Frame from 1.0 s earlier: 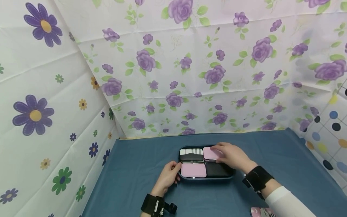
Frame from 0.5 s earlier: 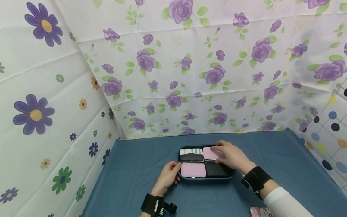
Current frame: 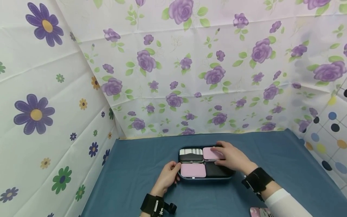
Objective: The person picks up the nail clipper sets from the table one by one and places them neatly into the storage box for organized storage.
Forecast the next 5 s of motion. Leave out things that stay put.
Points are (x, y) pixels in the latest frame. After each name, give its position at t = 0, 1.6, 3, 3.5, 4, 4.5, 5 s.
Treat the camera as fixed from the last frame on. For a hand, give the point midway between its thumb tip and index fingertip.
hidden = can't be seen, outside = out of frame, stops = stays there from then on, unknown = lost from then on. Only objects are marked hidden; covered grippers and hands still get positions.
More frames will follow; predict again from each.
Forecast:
pink cartoon-print nail clipper case: (262, 213) (262, 213) hidden hidden (263, 207) (245, 191) (225, 176)

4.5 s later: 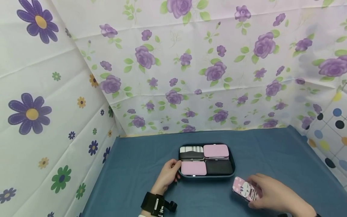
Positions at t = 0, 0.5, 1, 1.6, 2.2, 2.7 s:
pink cartoon-print nail clipper case: (246, 190) (226, 174) (212, 167) (202, 162) (198, 164) hidden
right hand: (242, 190) (221, 173) (208, 167) (199, 162) (195, 163) unknown

